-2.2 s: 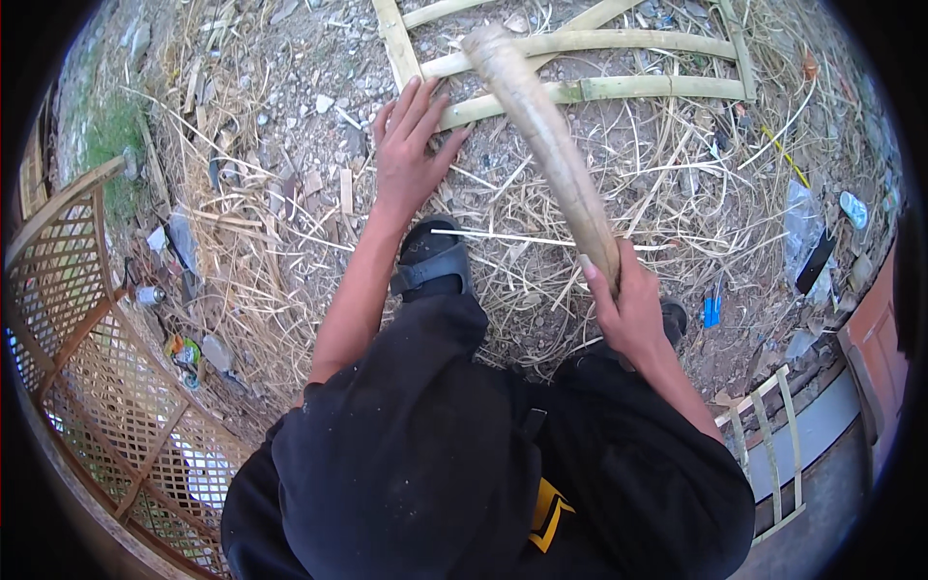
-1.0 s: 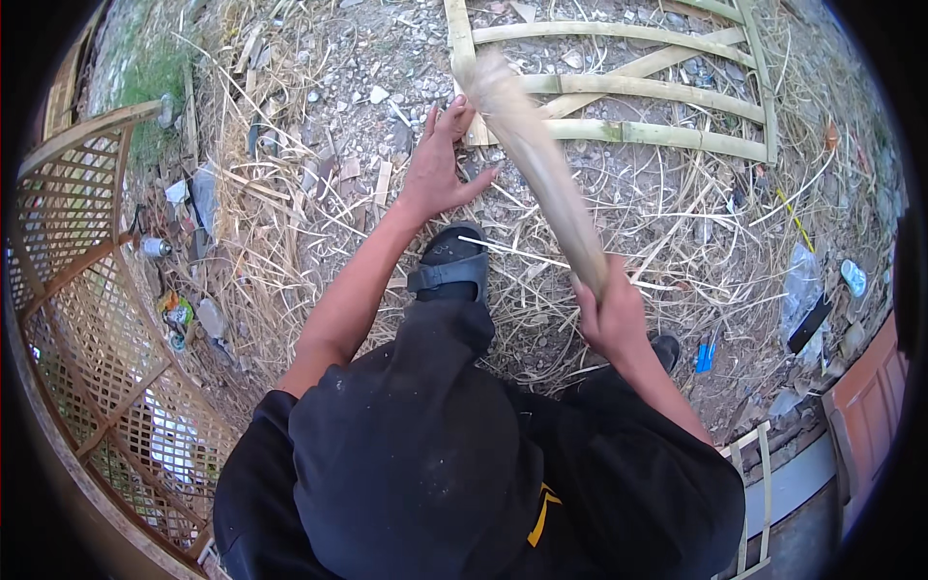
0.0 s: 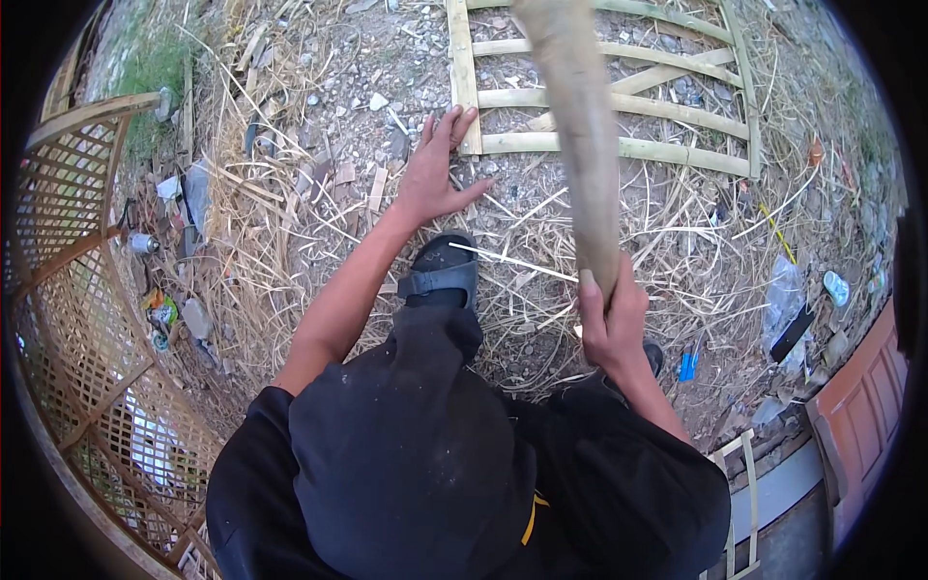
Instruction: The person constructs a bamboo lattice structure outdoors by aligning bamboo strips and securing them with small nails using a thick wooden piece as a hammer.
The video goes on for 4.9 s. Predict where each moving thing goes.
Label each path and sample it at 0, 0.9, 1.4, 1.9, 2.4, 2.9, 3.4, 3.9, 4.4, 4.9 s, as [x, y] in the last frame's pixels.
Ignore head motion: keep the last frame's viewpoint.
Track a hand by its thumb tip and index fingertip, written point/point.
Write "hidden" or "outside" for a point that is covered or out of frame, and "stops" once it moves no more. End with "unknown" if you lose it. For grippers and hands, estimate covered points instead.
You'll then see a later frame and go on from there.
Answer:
thick wooden log: [589, 159] [673, 160] [560, 194] [560, 209] [541, 205] [574, 197] [617, 169] [714, 227] [632, 174] [612, 193]
left hand: [489, 181]/[463, 107] [500, 181]/[475, 106] [479, 138]/[469, 95] [494, 41]/[493, 12] [486, 44]/[487, 16] [487, 40]/[488, 12] [485, 40]/[486, 13] [497, 37]/[498, 11] [489, 42]/[488, 20] [510, 143]/[504, 129]
right hand: [575, 276]/[590, 263] [586, 302]/[606, 276] [562, 290]/[590, 271] [558, 291]/[584, 279] [546, 290]/[567, 259] [563, 279]/[583, 271] [574, 268]/[600, 252] [566, 301]/[582, 275] [583, 249]/[600, 231] [574, 261]/[589, 243]

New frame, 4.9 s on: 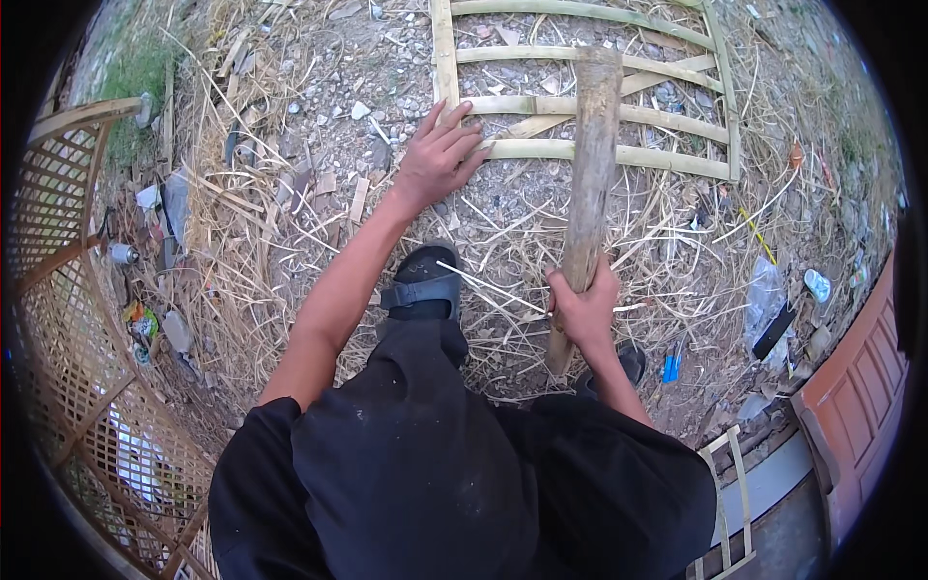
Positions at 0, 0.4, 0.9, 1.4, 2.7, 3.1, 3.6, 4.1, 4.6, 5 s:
thick wooden log: [589, 200] [560, 205] [632, 197] [639, 179] [549, 123] [539, 139] [566, 117] [580, 145] [583, 128] [578, 67]
bamboo lattice panel with diagonal brace: [571, 61] [571, 61] [593, 33] [608, 4] outside stops
left hand: [486, 153]/[479, 139] [480, 149]/[479, 136] [470, 141]/[470, 118] [467, 55]/[466, 35] outside outside outside outside outside outside
right hand: [552, 269]/[567, 251] [539, 275]/[552, 258] [602, 259]/[631, 226] [616, 251]/[656, 207] [535, 185]/[563, 181] [530, 184]/[553, 186] [544, 160]/[565, 164] [567, 201]/[591, 202] [630, 145]/[646, 111] [634, 108]/[644, 80]

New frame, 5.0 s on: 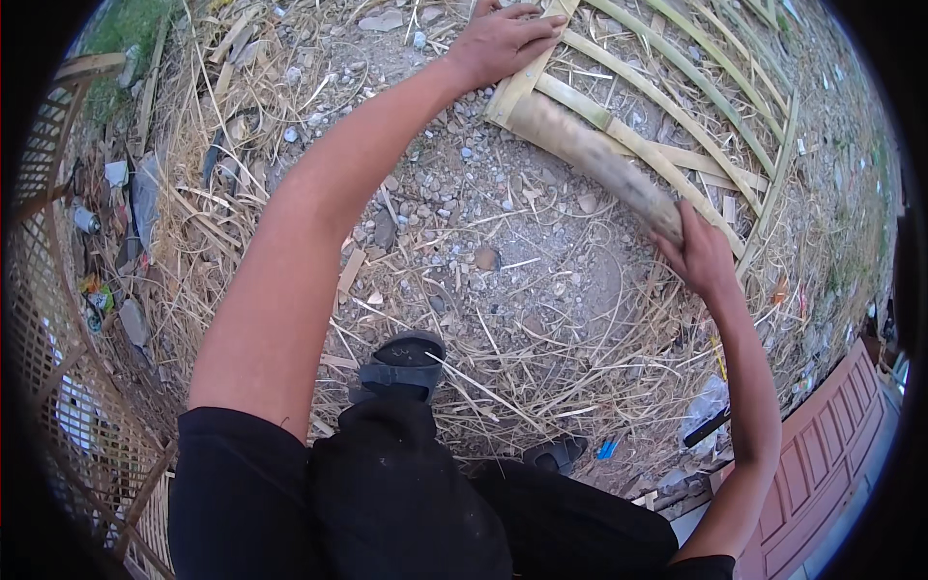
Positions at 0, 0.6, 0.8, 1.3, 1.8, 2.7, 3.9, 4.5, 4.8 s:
thick wooden log: [612, 171] [536, 240] [473, 211] [490, 219] [558, 241] [647, 215] [515, 245] [614, 224] [566, 243]
left hand: [548, 48]/[557, 29] [545, 45]/[551, 29] [539, 41]/[545, 26] [541, 46]/[537, 41] [573, 21]/[563, 10] [562, 20]/outside [570, 21]/outside [569, 27]/outside [558, 23]/outside
right hand: [652, 237]/[673, 209] [484, 268]/[483, 267] [436, 239]/[432, 243] [447, 227]/[447, 229] [522, 301]/[545, 296] [544, 318]/[572, 307] [494, 289]/[519, 297] [523, 301]/[535, 306] [518, 298]/[518, 305]

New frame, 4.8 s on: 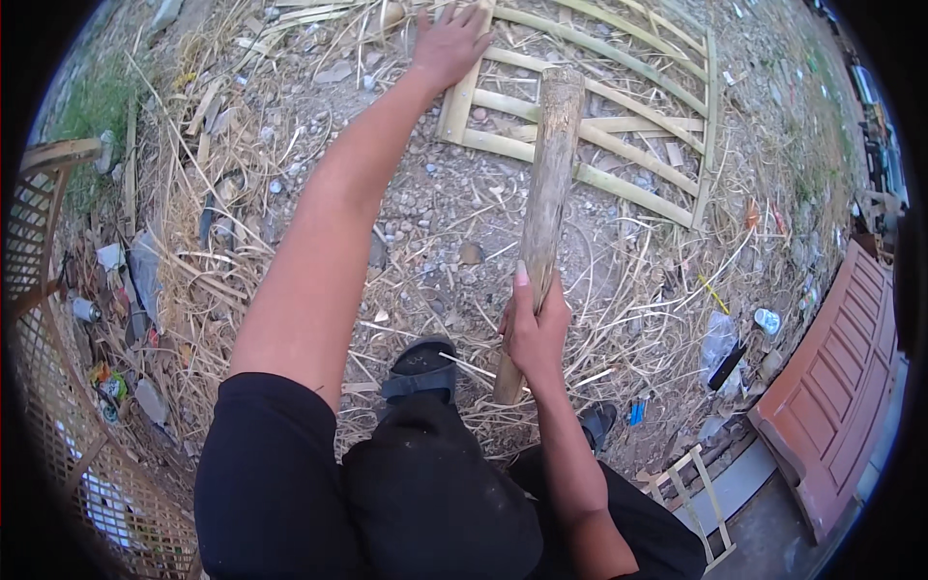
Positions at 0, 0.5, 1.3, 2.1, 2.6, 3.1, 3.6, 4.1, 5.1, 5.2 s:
thick wooden log: [544, 220] [546, 270] [575, 279] [693, 313] [759, 353] [799, 405] [707, 289] [666, 292] [662, 207] [659, 210]
bamboo lattice panel with diagonal brace: [597, 84] [618, 74] [634, 78] [760, 119] hidden hidden [561, 138] [492, 153] [501, 136] [501, 136]
left hand: [491, 37]/[481, 8] [490, 36]/[473, 7] [501, 33]/outside [690, 48]/[736, 30] unknown
right hand: [514, 277]/[517, 288] [528, 295]/[521, 305] [554, 304]/[541, 312] [669, 327]/[646, 313] [710, 368]/[697, 345] [740, 432]/[730, 380] [682, 319]/[662, 311] [650, 307]/[640, 315] [677, 259]/[696, 246] [681, 264]/[700, 245]

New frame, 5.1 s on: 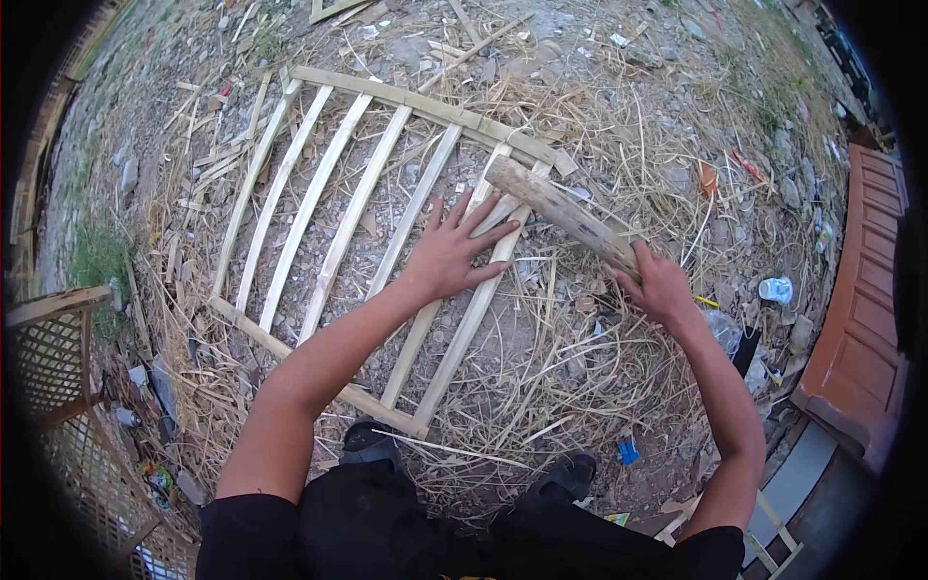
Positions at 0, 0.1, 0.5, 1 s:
thick wooden log: [577, 222] [573, 227] [600, 195] [585, 163]
right hand: [612, 273]/[635, 248] [619, 277]/[639, 245] [639, 232]/[652, 207] [628, 225]/[644, 210]

